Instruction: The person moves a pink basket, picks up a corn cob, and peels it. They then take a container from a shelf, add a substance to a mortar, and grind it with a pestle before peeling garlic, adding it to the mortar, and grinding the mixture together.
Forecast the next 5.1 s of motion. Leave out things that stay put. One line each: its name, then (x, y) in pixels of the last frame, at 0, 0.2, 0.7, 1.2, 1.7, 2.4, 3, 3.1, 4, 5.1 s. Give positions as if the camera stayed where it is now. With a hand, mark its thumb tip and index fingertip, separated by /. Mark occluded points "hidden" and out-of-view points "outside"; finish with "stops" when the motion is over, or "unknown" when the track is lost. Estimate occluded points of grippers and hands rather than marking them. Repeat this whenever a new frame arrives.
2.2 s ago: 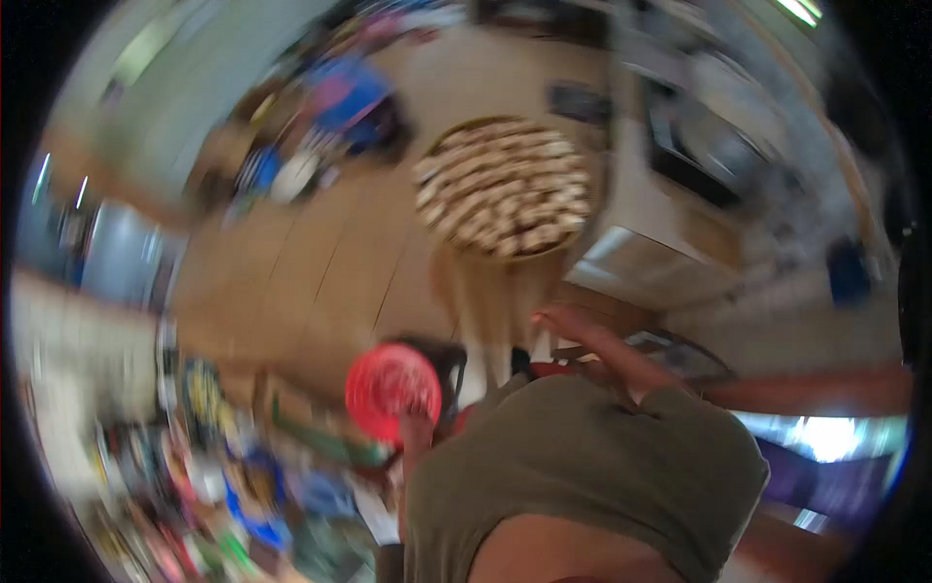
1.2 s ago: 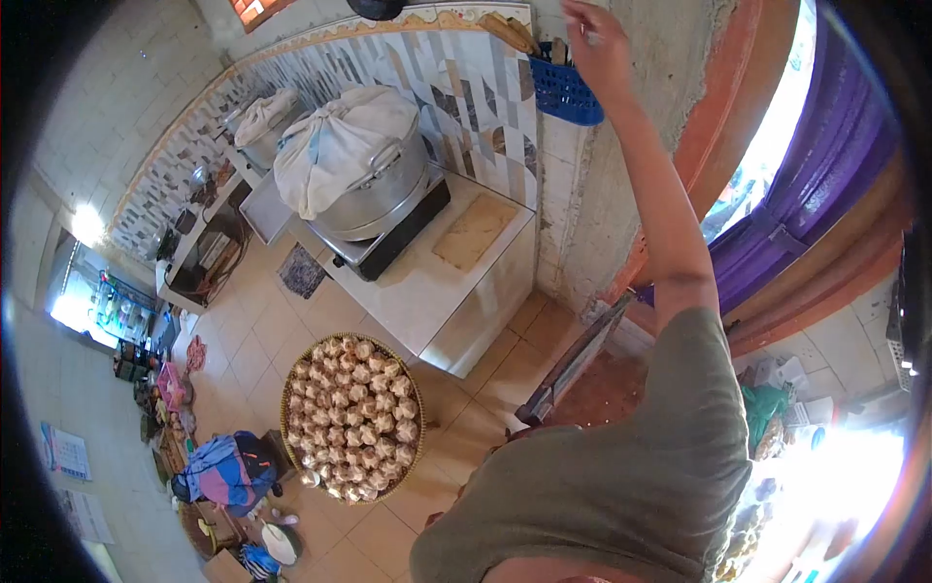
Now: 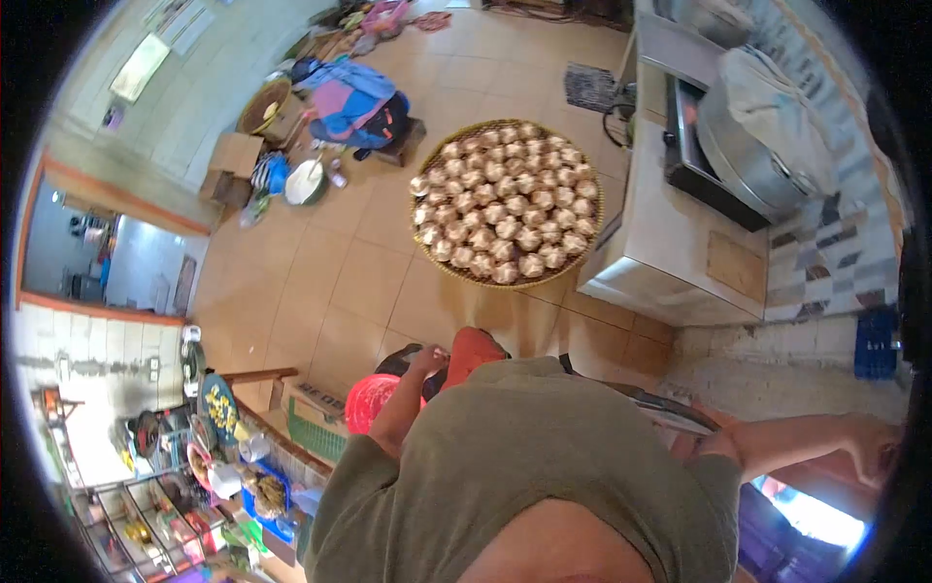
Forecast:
kitchen knife: (873, 335) (848, 351) (561, 167) (441, 135) (421, 89) (474, 33) (506, 4) (501, 4) outside outside
left hand: (446, 354)/(443, 353) (432, 344)/(430, 342) (331, 305)/(331, 304) (290, 205)/(293, 206) (287, 190)/(290, 195) (361, 78)/(360, 83) (413, 30)/(415, 33) (410, 26)/(411, 30) outside outside

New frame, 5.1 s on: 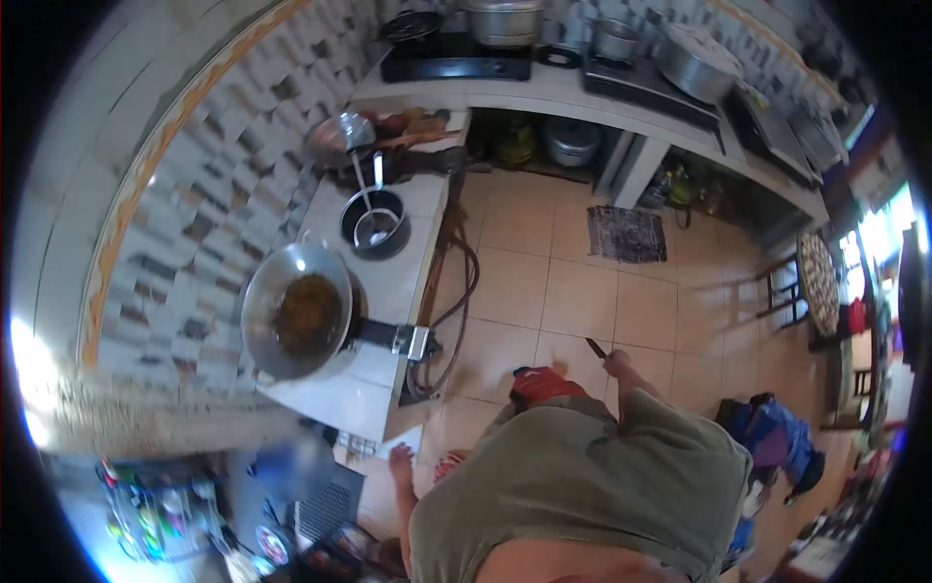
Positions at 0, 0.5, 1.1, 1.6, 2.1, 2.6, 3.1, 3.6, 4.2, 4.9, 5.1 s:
kitchen knife: (600, 351) (626, 294) (564, 222) (558, 286) (369, 332) (369, 400) (349, 394) (353, 464) (346, 519) (342, 568) (340, 576)
left hand: (401, 443)/(405, 440) (486, 361)/(484, 364) (495, 353)/(490, 359) (477, 443)/(474, 443) (467, 516)/(466, 517) (488, 525)/(490, 525) (538, 524)/(541, 524) (480, 573)/(481, 573) (451, 580)/(458, 579) (399, 579)/(399, 578) (392, 582)/(393, 582)
right hand: (605, 356)/(608, 355) (628, 299)/(632, 301) (573, 228)/(574, 229) (562, 290)/(566, 287) (387, 349)/(379, 332) (377, 404)/(379, 401) (366, 404)/(359, 393) (365, 464)/(360, 458) (370, 560)/(364, 552) (331, 562)/(333, 561) (329, 569)/(332, 570)

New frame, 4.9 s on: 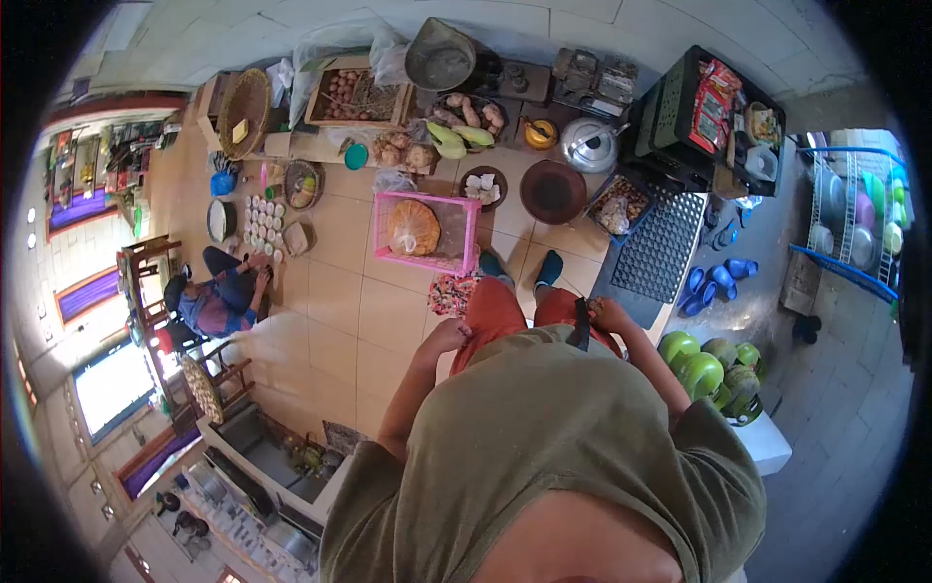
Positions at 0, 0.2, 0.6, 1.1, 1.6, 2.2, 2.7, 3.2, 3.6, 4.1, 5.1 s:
kitchen knife: (580, 291) (586, 282) (588, 267) hidden hidden (446, 200) (446, 200) (451, 205) stops
left hand: (465, 338)/(466, 335) (470, 337)/(470, 335) (465, 334)/(461, 331) (449, 350)/(449, 349) (433, 353)/(437, 356) (398, 236)/(388, 230) (384, 238)/(365, 240) (390, 259)/(393, 257) (402, 253)/(405, 249) (400, 248)/(407, 245) (389, 248)/(399, 243)
right hand: (588, 314)/(590, 305) (594, 305)/(595, 293) (590, 293)/(592, 277) (577, 311)/(579, 306) (525, 284)/(530, 275) (462, 205)/(462, 194) (462, 206)/(456, 196) (461, 214)/(466, 205) (463, 228)/(472, 217) (454, 224)/(460, 216) (459, 224)/(463, 219)

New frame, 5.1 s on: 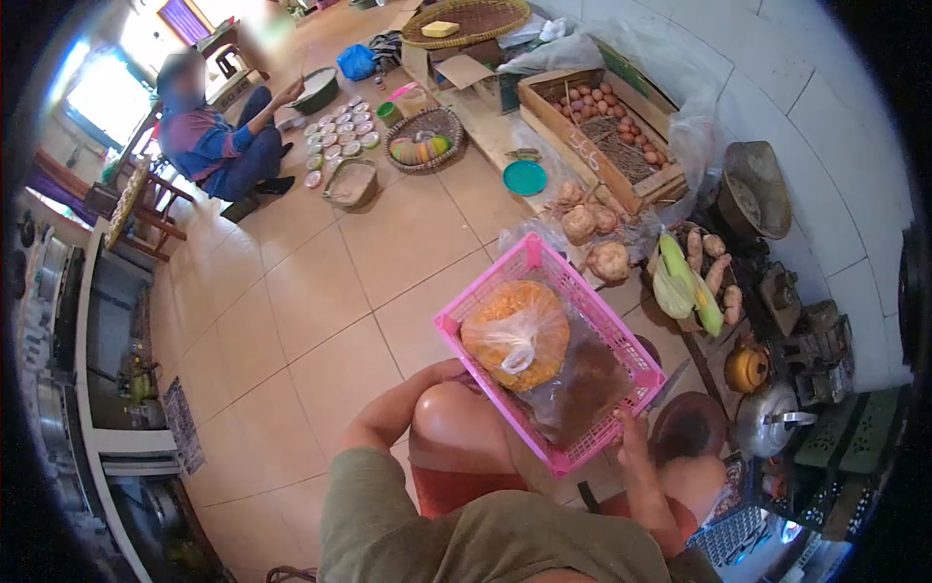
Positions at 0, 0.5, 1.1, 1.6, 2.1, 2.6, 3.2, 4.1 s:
kitchen knife: (667, 389) (654, 378) (685, 361) (710, 346) (769, 450) (658, 546) (649, 527) (649, 527)
pink plastic basket: (550, 351) (542, 338) (468, 282) stops
left hand: (469, 329)/(484, 335) (463, 335)/(481, 342) (426, 320)/(444, 325) (375, 338)/(377, 342) (629, 238)/(636, 224) (616, 463)/(617, 461) (654, 418)/(654, 416) (724, 507)/(730, 500)
right hand: (621, 407)/(625, 404) (609, 392)/(614, 389) (551, 282)/(557, 279) (713, 368)/(722, 352) (769, 468)/(775, 456) (652, 547)/(654, 547) (710, 512)/(713, 510) (743, 502)/(744, 498)

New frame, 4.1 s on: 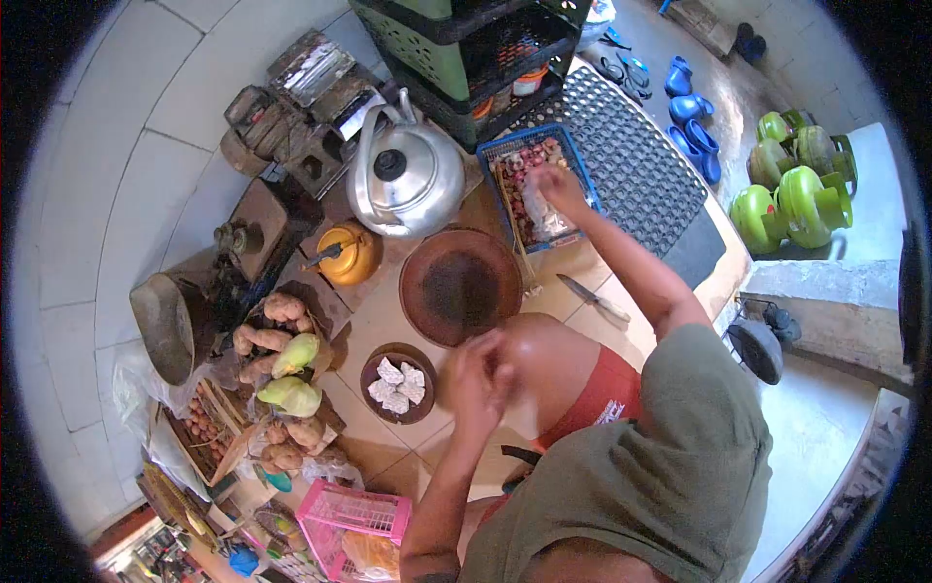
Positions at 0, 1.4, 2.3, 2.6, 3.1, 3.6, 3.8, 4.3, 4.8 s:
clear plastic jar: hidden hidden (534, 145) (440, 376) (436, 414) (428, 398) (439, 395) (454, 386) (450, 399)
translucent jar lid: hidden hidden (526, 141) (448, 356) (442, 393) (563, 304) hidden hidden hidden
small clear spice bag: hidden hidden hidden hidden hidden (436, 386) (446, 385) (455, 380) (458, 393)
left hand: (506, 356)/(497, 337) (545, 331)/(544, 327) (461, 382)/(454, 373) (465, 390)/(414, 379) (465, 412)/(422, 388) (454, 396)/(406, 388) (462, 393)/(414, 384) (471, 387)/(435, 378) (453, 393)/(454, 389)
right hand: (538, 175)/(533, 171) (518, 113)/(531, 98) (533, 146)/(556, 119) (465, 359)/(439, 318) (462, 404)/(419, 378) (556, 309)/(547, 287) (465, 350)/(460, 341) (459, 366)/(456, 360) (455, 391)/(445, 388)

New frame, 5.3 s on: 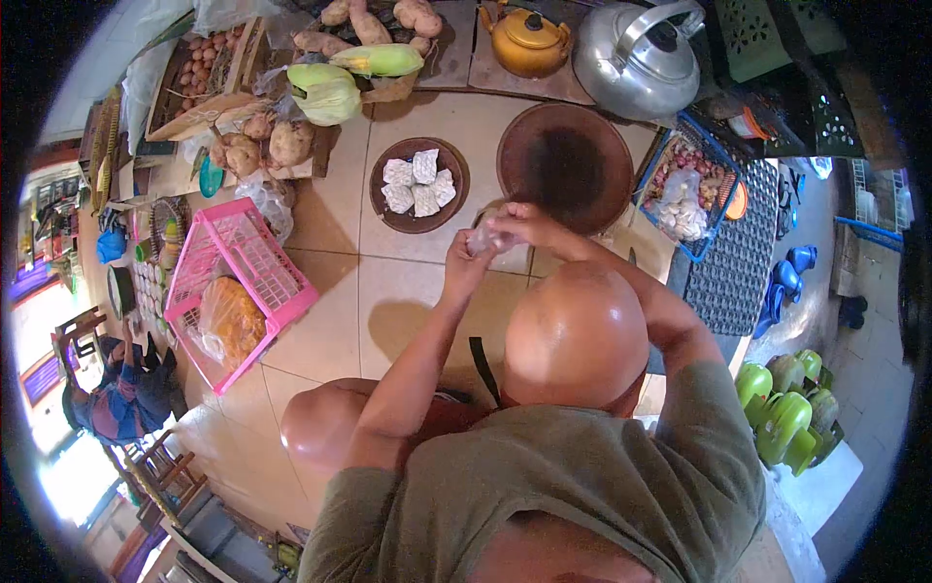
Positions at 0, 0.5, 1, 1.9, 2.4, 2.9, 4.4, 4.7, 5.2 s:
small clear spice bag: (488, 236) (495, 231) (512, 201) (481, 206) (486, 218) (499, 225) (484, 246) (495, 239) (492, 243)
left hand: (478, 234)/(482, 237) (466, 218)/(478, 220) (434, 181)/(449, 177) (445, 182)/(470, 164) (453, 192)/(478, 177) (478, 210)/(506, 200) (469, 237)/(486, 231) (487, 221)/(505, 211) (479, 223)/(494, 212)
right hand: (492, 221)/(497, 225) (502, 199)/(498, 188) (504, 225)/(477, 176) (484, 209)/(471, 196) (484, 219)/(483, 206) (500, 225)/(503, 220) (575, 165)/(567, 160) (503, 233)/(504, 229) (506, 235)/(503, 227)

